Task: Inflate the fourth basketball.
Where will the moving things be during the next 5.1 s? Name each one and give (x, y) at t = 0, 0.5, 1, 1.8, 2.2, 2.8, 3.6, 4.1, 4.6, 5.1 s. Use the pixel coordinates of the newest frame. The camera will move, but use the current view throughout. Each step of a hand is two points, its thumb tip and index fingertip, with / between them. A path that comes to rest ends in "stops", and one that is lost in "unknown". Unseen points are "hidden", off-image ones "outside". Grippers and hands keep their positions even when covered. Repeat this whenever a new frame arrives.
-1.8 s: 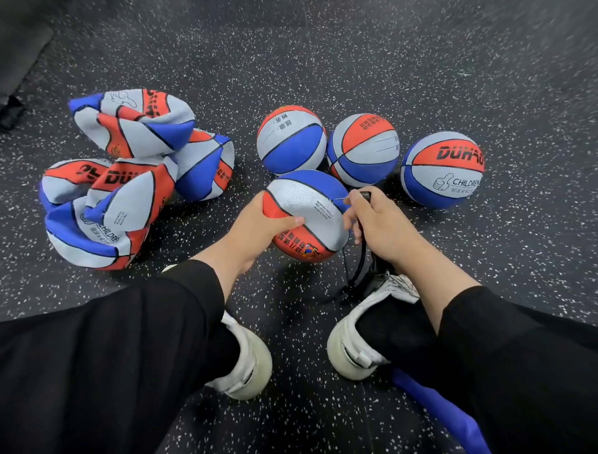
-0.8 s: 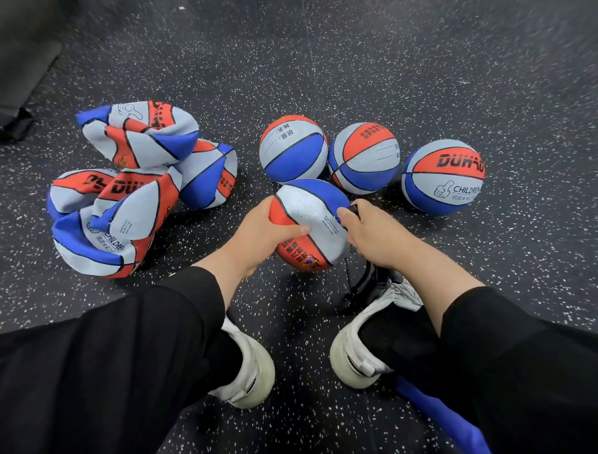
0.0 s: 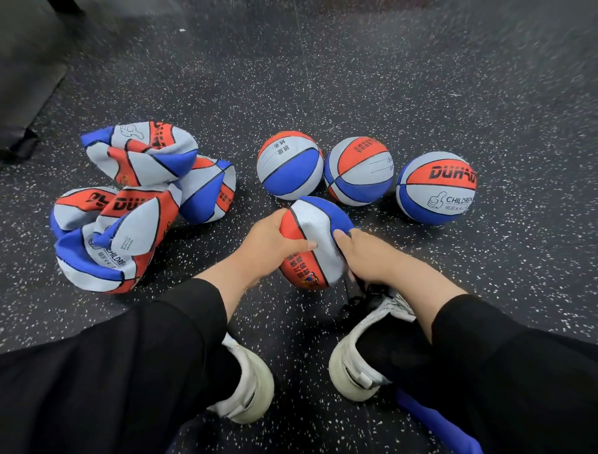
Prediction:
red, white and blue basketball: (315, 242) (309, 230) (301, 258) (298, 260) (296, 259) (297, 260) (297, 259) (298, 259) (294, 260) (300, 256)
black hand pump with hose: (372, 297) (371, 291) (366, 299) (357, 307) (367, 287) (359, 305) (357, 305) (359, 304) (365, 282) (337, 311)
left hand: (316, 245)/(306, 218) (310, 227)/(300, 206) (300, 240)/(284, 238) (317, 269)/(289, 216) (315, 273)/(288, 215) (301, 294)/(291, 218) (308, 287)/(282, 218) (310, 285)/(283, 218) (304, 287)/(277, 220) (308, 278)/(285, 216)
right hand: (347, 250)/(345, 244) (346, 212)/(349, 224) (336, 270)/(356, 254) (360, 284)/(364, 294) (370, 232)/(375, 243) (363, 269)/(363, 275) (362, 285)/(363, 284) (375, 261)/(371, 267) (374, 212)/(367, 208) (340, 267)/(342, 276)

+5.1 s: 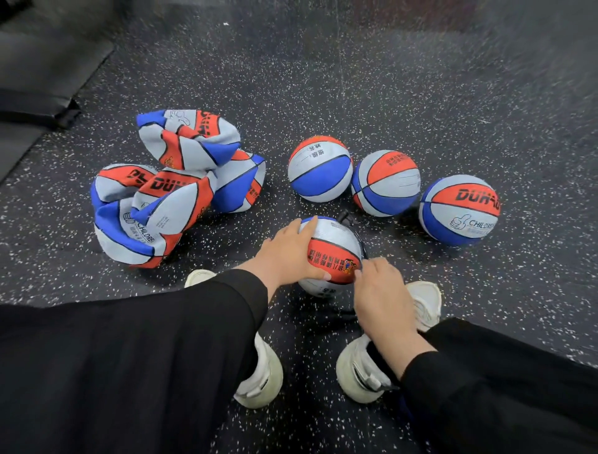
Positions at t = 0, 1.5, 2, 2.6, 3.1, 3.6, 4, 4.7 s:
red, white and blue basketball: (324, 256) (339, 256) (336, 254) (336, 253) (332, 254) stops
black hand pump with hose: (355, 314) (374, 304) (387, 290) (362, 309) (393, 290) (381, 305) (387, 298) (395, 288)
left hand: (330, 278)/(314, 217) (341, 234)/(324, 225) (318, 222)/(318, 223) (339, 245)/(323, 213) (345, 272)/(324, 214) (344, 274)/(324, 216) stops
right hand: (362, 272)/(363, 281) (387, 268)/(385, 279) (405, 214)/(400, 222) (370, 279)/(370, 281) (404, 221)/(413, 244) (398, 263)/(388, 265) (410, 247)/(403, 247) (427, 221)/(407, 221)

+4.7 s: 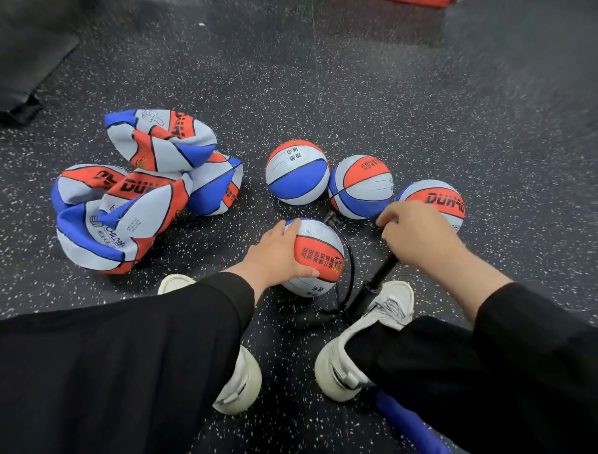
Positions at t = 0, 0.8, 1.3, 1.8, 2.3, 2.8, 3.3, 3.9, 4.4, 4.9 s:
black hand pump with hose: (370, 288) (365, 294) (361, 299) (351, 308) (363, 294) (356, 305) (352, 307) (367, 289) (347, 305) (365, 293)
left hand: (319, 274)/(297, 218) (319, 275)/(297, 218) (321, 271)/(298, 217) (319, 279)/(295, 218) (323, 279)/(299, 218) (321, 281)/(298, 220) (322, 279)/(298, 219) (322, 280)/(297, 218) (295, 235)/(284, 220) (298, 237)/(280, 231)
right hand: (398, 223)/(380, 224) (375, 241)/(372, 234) (356, 238)/(372, 267) (350, 285)/(357, 290) (373, 229)/(385, 251) (362, 261)/(364, 273) (367, 263)/(365, 271) (386, 220)/(377, 226) (357, 274)/(353, 275) (385, 227)/(379, 233)

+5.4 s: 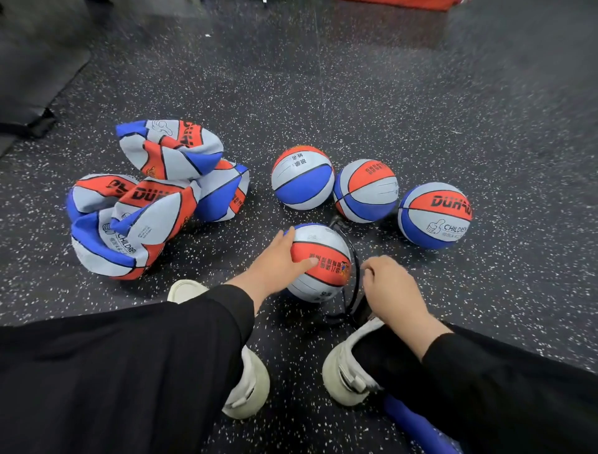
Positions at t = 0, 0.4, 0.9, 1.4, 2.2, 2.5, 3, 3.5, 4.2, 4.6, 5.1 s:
red, white and blue basketball: (314, 263) (314, 261) (311, 263) (316, 261) (326, 271) (324, 268) (324, 255) (321, 254) (314, 255) stops
black hand pump with hose: (361, 309) (366, 299) (365, 302) (359, 309) (370, 299) (367, 296) (364, 302) (365, 308) (370, 299) (363, 308) (361, 307)
left hand: (317, 258)/(291, 226) (320, 265)/(291, 224) (318, 268)/(289, 226) (318, 257)/(293, 225) (304, 247)/(297, 257) (322, 245)/(291, 247) (329, 282)/(309, 224) (335, 264)/(317, 217) (330, 272)/(307, 217) (328, 276)/(302, 219) (333, 273)/(308, 217)
right hand: (373, 268)/(365, 268) (381, 239)/(378, 238) (377, 253)/(369, 251) (366, 271)/(371, 274) (358, 256)/(362, 246) (348, 262)/(365, 271) (348, 260)/(368, 271) (359, 254)/(366, 277) (375, 231)/(390, 262) (371, 268)/(368, 270) (369, 255)/(368, 264)

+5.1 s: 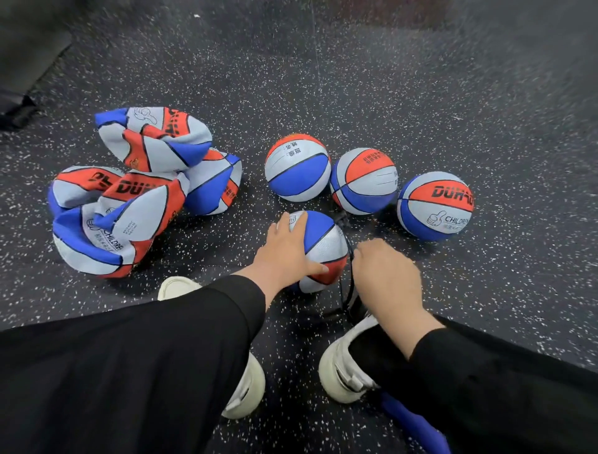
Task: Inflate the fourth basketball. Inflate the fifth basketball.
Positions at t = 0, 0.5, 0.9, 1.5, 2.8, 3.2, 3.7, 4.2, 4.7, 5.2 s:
red, white and blue basketball: (311, 251) (304, 251) (299, 248) (301, 253) (320, 201) (326, 193) (310, 167) (296, 150) (297, 147) (273, 134)
black hand pump with hose: (358, 305) (374, 294) stops
red, white and blue basketball: (297, 168) (297, 168) (297, 168) (297, 168) (303, 153) (313, 139) (316, 125) (313, 116) stops
red, white and blue basketball: (363, 181) (363, 181) (363, 181) (363, 181) (363, 181) (363, 181) (359, 168) (356, 163) (357, 157) (366, 152)
left hand: (329, 269)/(302, 211) (319, 271)/(302, 212) (326, 256)/(302, 211) (325, 270)/(307, 216) (318, 196)/(287, 182) (314, 203)/(296, 177) (298, 185)/(272, 162) (289, 173)/(269, 144) (287, 174)/(270, 154) (242, 133)/(235, 115)
right hand: (366, 251)/(366, 260) (346, 220)/(367, 203) (319, 226)/(340, 228) (327, 222)/(346, 234) (374, 172)/(355, 194) (377, 170)/(375, 177) (351, 170)/(362, 161) (351, 163)/(359, 151) (364, 157)/(366, 149) (291, 158)/(289, 149)

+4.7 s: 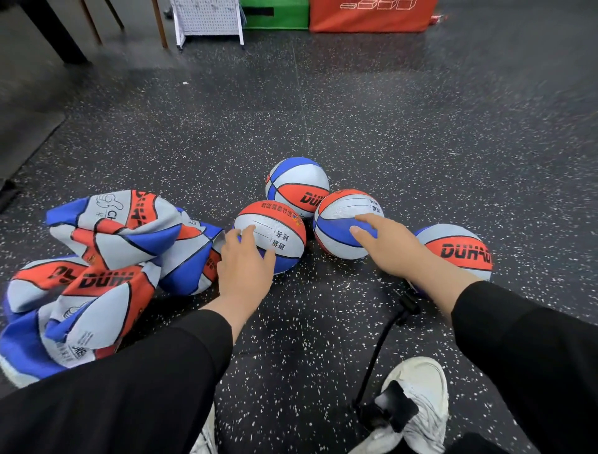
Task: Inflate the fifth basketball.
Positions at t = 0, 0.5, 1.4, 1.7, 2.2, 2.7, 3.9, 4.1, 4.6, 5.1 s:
red, white and blue basketball: (270, 236) (229, 242) (229, 242) (229, 242) (229, 242) (229, 242) (229, 242) (229, 242) hidden hidden
deflated red, white and blue basketball: (116, 227) (116, 227) (182, 161) (299, 217) (307, 244) (315, 246) (314, 263) (319, 263) (322, 243) (317, 234)
left hand: (271, 249)/(250, 227) (211, 217)/(203, 197) (199, 213)/(177, 199) (304, 283)/(307, 249) (284, 227)/(283, 235) (286, 228)/(283, 212) (294, 219)/(287, 246) (299, 220)/(290, 245) (308, 217)/(311, 226) (290, 203)/(288, 205)
right hand: (355, 227)/(358, 214) (266, 246)/(265, 230) (241, 210)/(255, 206) (335, 225)/(323, 220) (343, 254)/(340, 241) (350, 246)/(348, 239) (293, 267)/(320, 235) (307, 267)/(317, 261) (370, 245)/(345, 258) (381, 263)/(356, 234)

